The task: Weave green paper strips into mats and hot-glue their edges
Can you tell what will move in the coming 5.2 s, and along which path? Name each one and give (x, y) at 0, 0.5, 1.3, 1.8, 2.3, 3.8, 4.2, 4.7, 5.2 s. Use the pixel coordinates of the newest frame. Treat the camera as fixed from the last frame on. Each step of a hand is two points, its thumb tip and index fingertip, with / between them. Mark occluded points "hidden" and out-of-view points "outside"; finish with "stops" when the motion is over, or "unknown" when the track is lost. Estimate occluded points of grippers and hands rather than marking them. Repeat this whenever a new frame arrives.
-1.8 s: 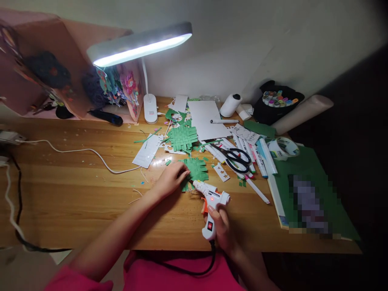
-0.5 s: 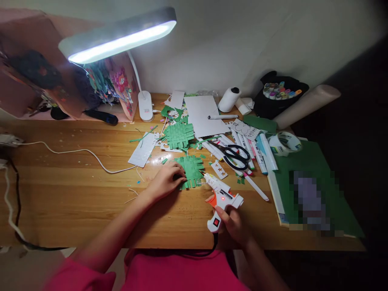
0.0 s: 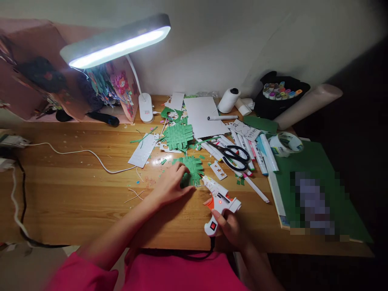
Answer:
white hot glue gun: (219, 205) (219, 206) (214, 203) (216, 204) (224, 205) (227, 206) (229, 205) (156, 195) (111, 190)
green woven paper mat: (190, 170) (191, 170) (192, 170) (192, 170) (191, 170) (193, 165) (194, 167) (185, 174) (182, 175)
left hand: (194, 187)/(189, 176) (193, 183)/(191, 180) (187, 170)/(186, 172) (188, 172)/(187, 174) (189, 174)/(191, 179) (197, 172)/(194, 176) (198, 177)/(196, 179) (139, 213)/(143, 209) unknown
right hand: (210, 209)/(209, 216) (210, 211)/(212, 221) (208, 205)/(205, 214) (208, 205)/(203, 210) (215, 207)/(218, 219) (219, 209)/(218, 217) (219, 209)/(217, 218) (172, 217)/(168, 204) (188, 189)/(184, 167)

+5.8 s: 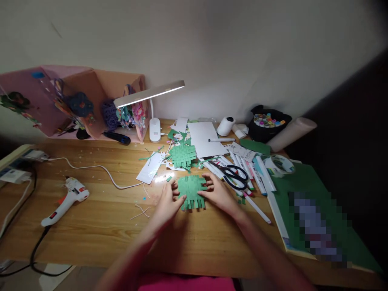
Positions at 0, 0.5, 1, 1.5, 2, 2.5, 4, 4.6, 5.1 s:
green woven paper mat: (191, 191) (195, 184) (194, 185) (194, 187) (193, 189) (193, 192) (192, 190) (192, 194) (192, 191)
left hand: (184, 195)/(178, 181) (192, 192)/(186, 180) (194, 189)/(191, 190) (194, 191)/(193, 191) (195, 194)/(193, 194) (195, 198)/(194, 195) (194, 193)/(197, 190) (192, 188)/(196, 185) (195, 193)/(199, 190)
right hand: (199, 190)/(200, 177) (203, 185)/(205, 176) (206, 180)/(206, 184) (205, 181)/(206, 189) (215, 175)/(214, 182) (208, 184)/(206, 186) (202, 187)/(203, 187) (204, 190)/(205, 190) (194, 198)/(192, 200)

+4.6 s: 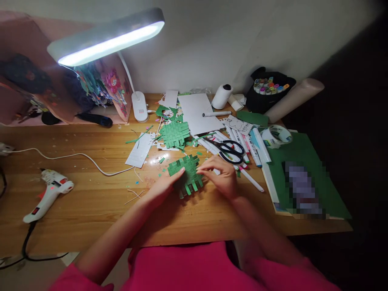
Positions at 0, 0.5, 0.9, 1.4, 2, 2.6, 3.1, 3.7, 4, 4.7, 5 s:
green woven paper mat: (186, 175) (186, 171) (185, 168) (187, 173) (186, 172) (184, 166) (186, 162) (184, 164) (185, 163) (184, 161) (188, 162)
left hand: (186, 168)/(190, 164) (189, 173)/(193, 169) (189, 173)/(189, 182) (189, 172)/(192, 175) (181, 164)/(191, 165) (176, 158)/(188, 156) (177, 161)/(189, 161) (175, 159)/(189, 157) (176, 160)/(188, 156) (174, 160)/(180, 157) (180, 163)/(183, 157)
right hand: (199, 169)/(199, 169) (188, 178)/(186, 181) (187, 175)/(188, 176) (195, 170)/(194, 175) (188, 170)/(188, 172) (197, 163)/(197, 166) (192, 168)/(199, 162) (195, 165)/(195, 163) (197, 161)/(196, 162) (197, 165)/(200, 160) (199, 166)/(202, 169)

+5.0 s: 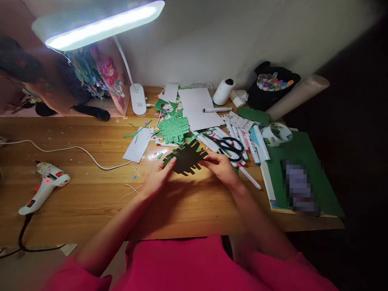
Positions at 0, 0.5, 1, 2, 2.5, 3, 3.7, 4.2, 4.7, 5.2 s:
green woven paper mat: (186, 158) (181, 157) (184, 157) (186, 162) (186, 167) stops
left hand: (179, 159)/(182, 153) (178, 161)/(183, 156) (179, 159)/(189, 164) (184, 164)/(191, 163) (181, 161)/(189, 160) (182, 163)/(189, 161) (178, 159)/(185, 157) stops
right hand: (197, 162)/(200, 165) (205, 165)/(201, 164) (183, 175)/(180, 170) (203, 148)/(201, 142) (194, 157)/(195, 154) (195, 157)/(196, 159) (194, 166)/(191, 165) (208, 151)/(206, 153) (192, 160)/(191, 163) (204, 151)/(200, 156)

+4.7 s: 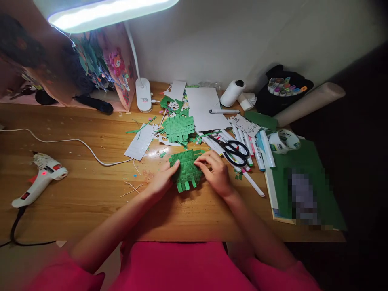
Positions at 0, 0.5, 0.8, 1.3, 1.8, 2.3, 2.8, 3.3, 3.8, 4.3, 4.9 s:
green woven paper mat: (186, 170) (189, 168) (190, 170) (187, 171) (186, 169) (186, 170) (181, 166) (169, 149) (159, 145) (159, 142) (169, 149)
left hand: (183, 161)/(189, 159) (183, 159)/(188, 159) (189, 165)/(191, 166) (190, 167)/(188, 165) (190, 165)/(187, 162) (189, 168)/(187, 160) (184, 163)/(182, 156) (169, 149)/(165, 144) (162, 143)/(158, 140) (162, 141)/(158, 142) (169, 147)/(167, 144)
right hand: (197, 162)/(195, 164) (209, 153)/(204, 158) (192, 171)/(190, 167) (198, 167)/(202, 172) (196, 167)/(194, 166) (200, 163)/(197, 164) (196, 167)/(195, 168) (202, 164)/(206, 162) (207, 157)/(204, 157) (209, 161)/(210, 163) (206, 161)/(212, 157)

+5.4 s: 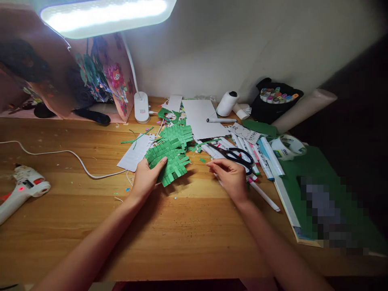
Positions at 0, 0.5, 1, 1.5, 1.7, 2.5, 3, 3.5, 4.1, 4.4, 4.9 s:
green woven paper mat: (167, 161) (181, 170) (181, 172) (176, 168) (177, 168) (185, 177) (186, 167) (191, 172) stops
left hand: (170, 157)/(166, 153) (182, 168)/(182, 166) (185, 171)/(184, 170) (179, 166)/(177, 164) (179, 167)/(179, 166) (187, 173)/(186, 172) (190, 178)/(185, 172) (195, 193)/(189, 174) (197, 193)/(191, 174) (193, 186)/(186, 170) (194, 186)/(187, 170)
right hand: (209, 162)/(207, 164) (187, 180)/(192, 179) (192, 175)/(197, 179) (206, 164)/(202, 167) (198, 171)/(199, 174) (189, 180)/(191, 189) (191, 185)/(193, 180) (195, 175)/(195, 174) (196, 175)/(195, 169) (197, 176)/(197, 171) (198, 176)/(198, 171)

